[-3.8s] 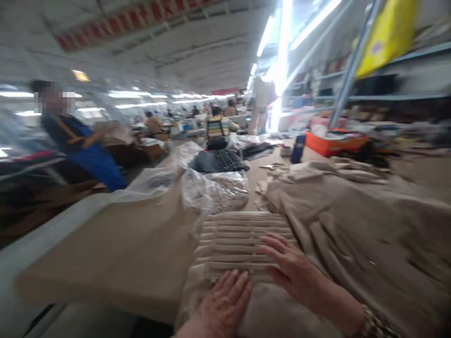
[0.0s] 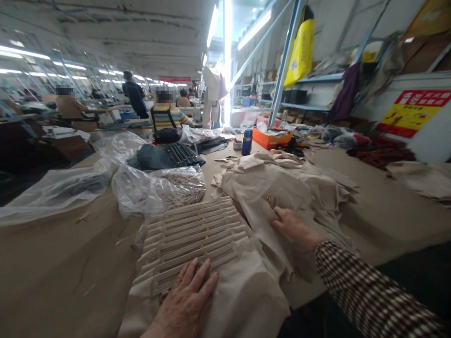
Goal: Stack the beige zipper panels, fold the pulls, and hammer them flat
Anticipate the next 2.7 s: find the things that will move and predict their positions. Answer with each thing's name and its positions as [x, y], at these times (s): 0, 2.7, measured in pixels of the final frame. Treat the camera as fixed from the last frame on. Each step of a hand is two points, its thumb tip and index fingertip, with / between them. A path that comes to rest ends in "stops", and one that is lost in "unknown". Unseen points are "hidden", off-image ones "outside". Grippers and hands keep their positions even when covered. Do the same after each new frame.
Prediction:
beige zipper panel: [275, 211] outside
left hand: [202, 290]/[217, 275] [180, 302]/[170, 323]
right hand: [275, 220]/[273, 216] [252, 277]/[260, 279]

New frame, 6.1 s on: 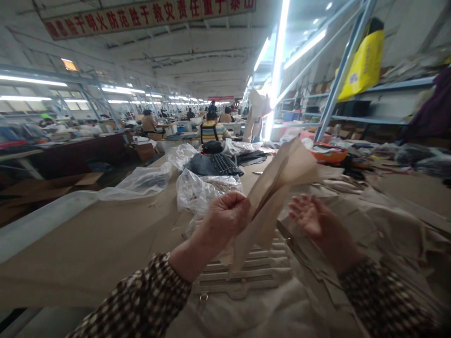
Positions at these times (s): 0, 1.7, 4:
beige zipper panel: [271, 192] outside hidden
left hand: [255, 203]/[247, 212] [223, 308]/[212, 328] unknown
right hand: [312, 192]/[306, 194] [282, 301]/[296, 313] [289, 326]/[278, 313]

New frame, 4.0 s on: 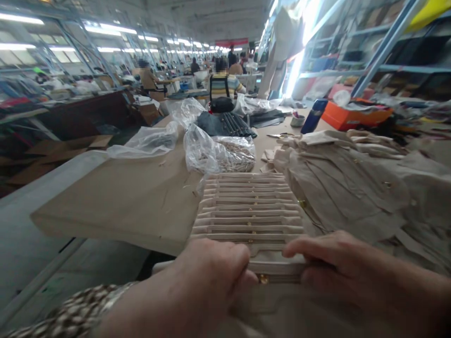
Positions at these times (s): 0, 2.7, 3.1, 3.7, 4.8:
beige zipper panel: [268, 300] [285, 283] [285, 283] [285, 283] hidden
beige zipper panel: hidden [304, 216] [302, 213] [312, 163] [267, 308]
right hand: [304, 273]/[293, 262] [326, 196]/[316, 198] [299, 217]/[294, 204] [343, 144]/[310, 151] [323, 257]/[319, 256]

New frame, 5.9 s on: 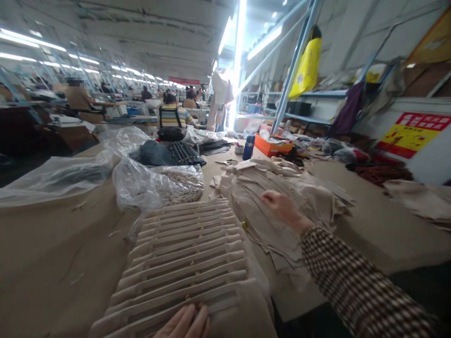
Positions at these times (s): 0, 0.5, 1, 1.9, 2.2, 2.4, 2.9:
beige zipper panel: [264, 202] hidden hidden outside outside outside outside

